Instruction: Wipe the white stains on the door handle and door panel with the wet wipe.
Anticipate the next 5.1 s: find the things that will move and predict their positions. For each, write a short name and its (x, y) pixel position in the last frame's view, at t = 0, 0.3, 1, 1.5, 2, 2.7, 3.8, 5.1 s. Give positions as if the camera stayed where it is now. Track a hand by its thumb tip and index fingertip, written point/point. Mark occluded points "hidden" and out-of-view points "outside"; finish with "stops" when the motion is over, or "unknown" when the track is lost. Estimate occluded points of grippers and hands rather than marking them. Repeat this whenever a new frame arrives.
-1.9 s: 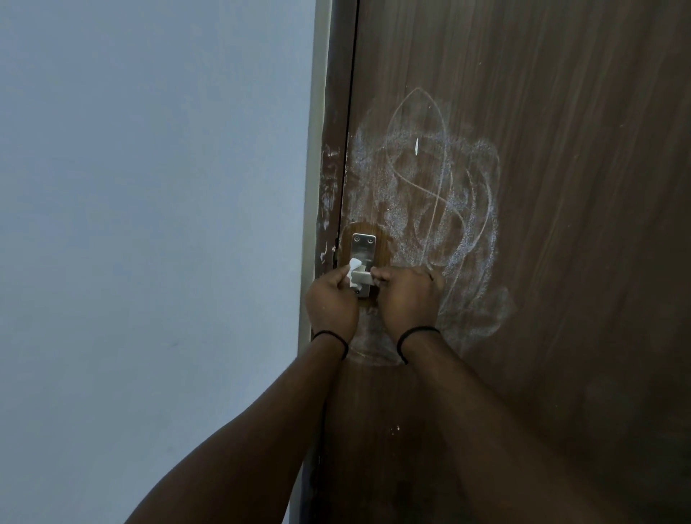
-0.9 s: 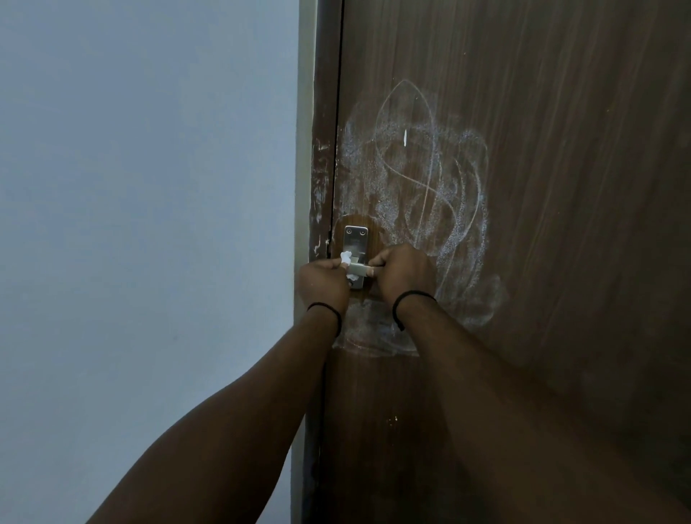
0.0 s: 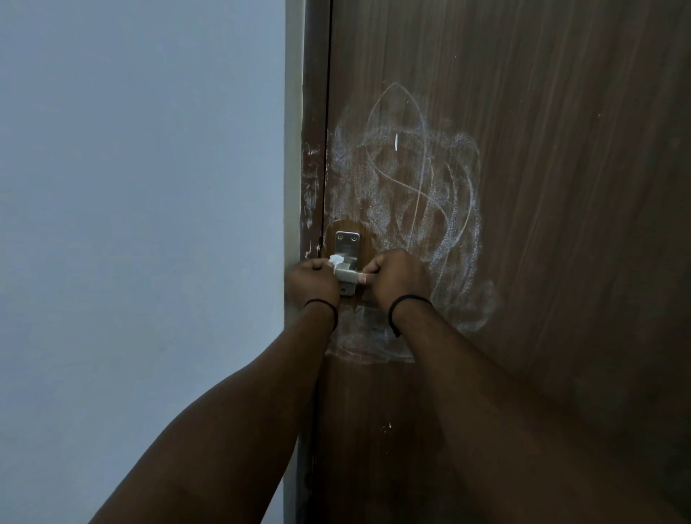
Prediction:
white wet wipe: (336, 261) (336, 234) (332, 264) (331, 288) (343, 294) (352, 286) (348, 290) (353, 263)
left hand: (329, 261)/(334, 259) (331, 228)/(331, 232) (326, 261)/(327, 264) (317, 292)/(318, 294) (336, 297)/(336, 295) (344, 284)/(354, 287) (333, 297)/(341, 300) (330, 275)/(343, 278)
right hand: (360, 275)/(362, 273) (366, 274)/(363, 276) (361, 276)/(363, 275) (362, 275)/(364, 273) (361, 275)/(364, 274) (361, 275)/(364, 276) (352, 287)/(357, 293) (357, 275)/(350, 281)

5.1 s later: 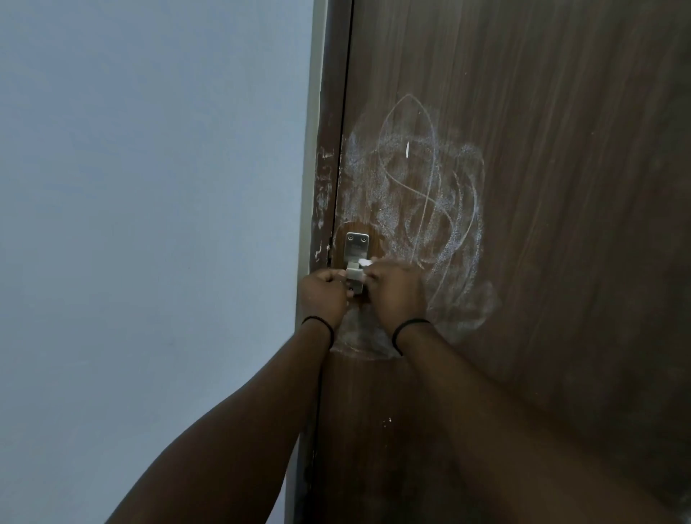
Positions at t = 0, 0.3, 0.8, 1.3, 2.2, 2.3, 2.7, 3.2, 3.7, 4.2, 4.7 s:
white wet wipe: (365, 263) (369, 267) (364, 260) (354, 228) (370, 239) (364, 227) (366, 238) (330, 249) (357, 214) (358, 212) (354, 208)
left hand: (342, 274)/(355, 277) (336, 271)/(351, 273) (336, 252)/(348, 259) (320, 243)/(342, 247) (317, 242)/(333, 244) (318, 240)/(335, 244) (326, 259)/(338, 256) (322, 281)/(332, 275) (342, 251)/(345, 232) (362, 250)/(357, 224) (356, 258)/(357, 226)
right hand: (369, 274)/(362, 280) (375, 276)/(368, 278) (366, 257)/(368, 262) (362, 231)/(362, 233) (374, 230)/(372, 239) (368, 225)/(365, 229) (371, 239)/(365, 235) (336, 244)/(330, 247) (364, 215)/(361, 219) stops

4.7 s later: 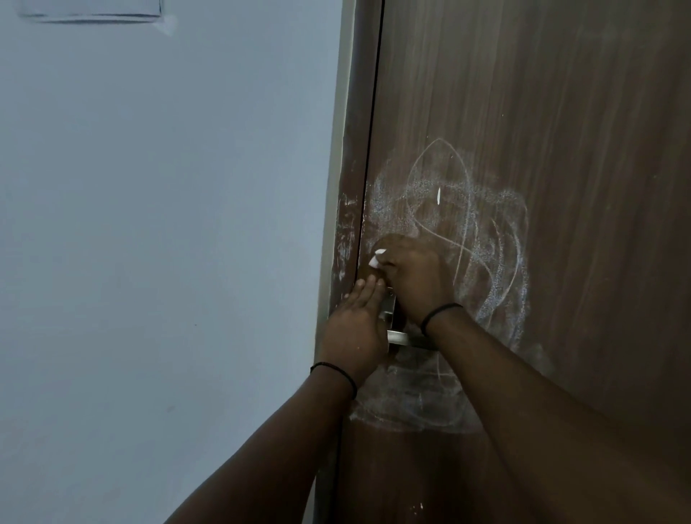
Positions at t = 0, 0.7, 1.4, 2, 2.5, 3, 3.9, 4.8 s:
white wet wipe: (377, 258) (357, 253) (408, 229) (407, 286) (423, 255) (416, 227) (394, 216) (406, 197)
left hand: (379, 315)/(380, 278) (376, 314)/(383, 283) (380, 310)/(381, 277) (393, 299)/(384, 286) (388, 293)/(384, 301) (394, 294)/(387, 302) (395, 297)/(386, 307) (388, 301)/(384, 289)
right hand: (384, 265)/(381, 271) (358, 256)/(356, 262) (410, 229)/(407, 233) (410, 290)/(409, 294) (424, 258)/(424, 264) (424, 234)/(416, 234) (397, 217)/(396, 221) (416, 205)/(412, 201)

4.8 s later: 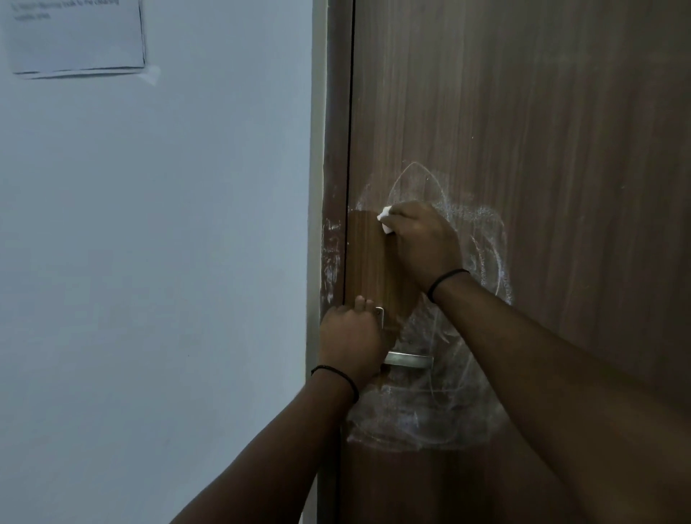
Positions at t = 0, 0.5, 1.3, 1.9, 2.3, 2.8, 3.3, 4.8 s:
white wet wipe: (385, 219) (393, 189) (395, 172) (418, 171) (445, 180) (460, 184) (476, 195) (381, 178)
left hand: (374, 321)/(372, 309) (375, 300)/(374, 258) (372, 301)/(375, 260) (375, 300)/(375, 261) (377, 302)/(374, 263) (378, 304)/(375, 265) (381, 310)/(374, 272) (388, 320)/(377, 285)
right hand: (396, 227)/(392, 223) (375, 220)/(387, 179) (376, 200)/(391, 160) (396, 205)/(413, 163) (429, 218)/(446, 177) (442, 222)/(459, 181) (451, 232)/(477, 192) (362, 214)/(376, 171)

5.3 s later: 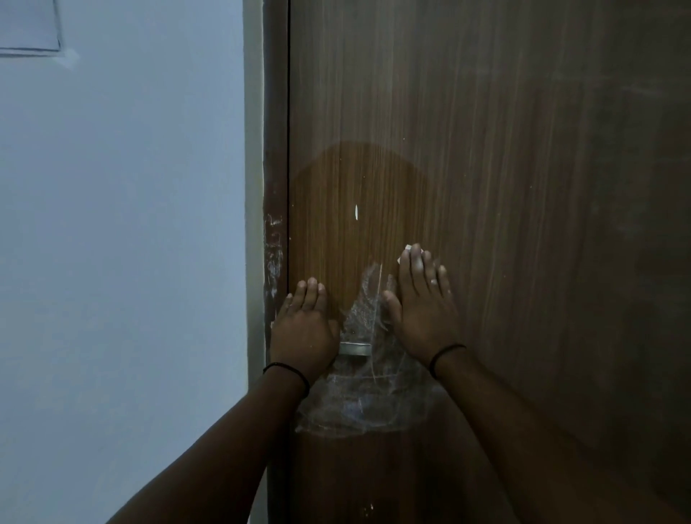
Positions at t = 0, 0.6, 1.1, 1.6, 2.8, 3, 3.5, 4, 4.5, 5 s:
white wet wipe: (412, 257) (396, 257) (429, 258) (434, 251) (438, 310) (426, 287) (431, 306) (428, 316) (411, 309) (379, 297)
left hand: (332, 314)/(319, 280) (332, 318)/(321, 282) (340, 303)/(333, 273) (342, 277)/(337, 238) (341, 292)/(338, 257) (345, 292)/(338, 257) (343, 295)/(338, 257) (342, 297)/(338, 260) (341, 297)/(339, 261) (335, 295)/(339, 263)
right hand: (392, 291)/(412, 254) (391, 290)/(392, 252) (417, 289)/(427, 251) (415, 284)/(432, 247) (425, 342)/(435, 305) (407, 319)/(424, 282) (411, 338)/(430, 302) (413, 344)/(427, 310) (414, 309)/(412, 308) (380, 299)/(380, 297)

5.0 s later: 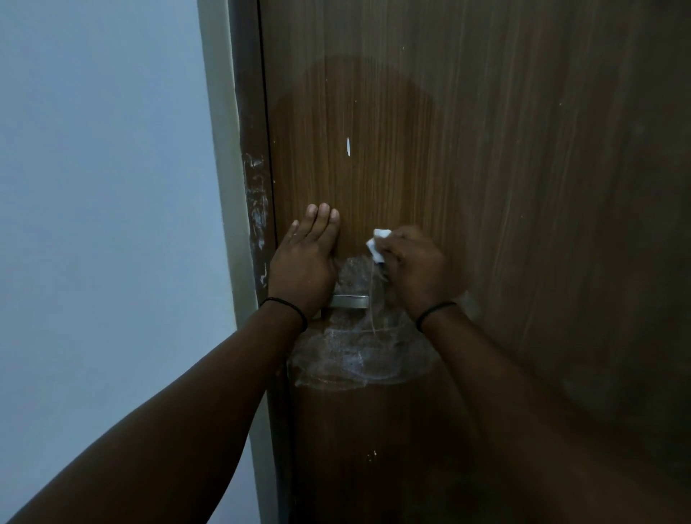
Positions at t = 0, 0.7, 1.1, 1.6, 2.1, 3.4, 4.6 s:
white wet wipe: (377, 244) (356, 260) (412, 276) (424, 295) (436, 309) (472, 265) (449, 348)
left hand: (328, 244)/(331, 208) (327, 247)/(330, 210) (323, 251)/(330, 210) (317, 266)/(324, 226) (377, 260)/(381, 219) (382, 263)/(383, 224) (398, 307)/(392, 273)
right hand: (378, 246)/(378, 244) (358, 262)/(356, 262) (420, 274)/(413, 277) (430, 296)/(424, 299) (446, 311)/(439, 312) (480, 264)/(475, 266) (452, 348)/(447, 352)

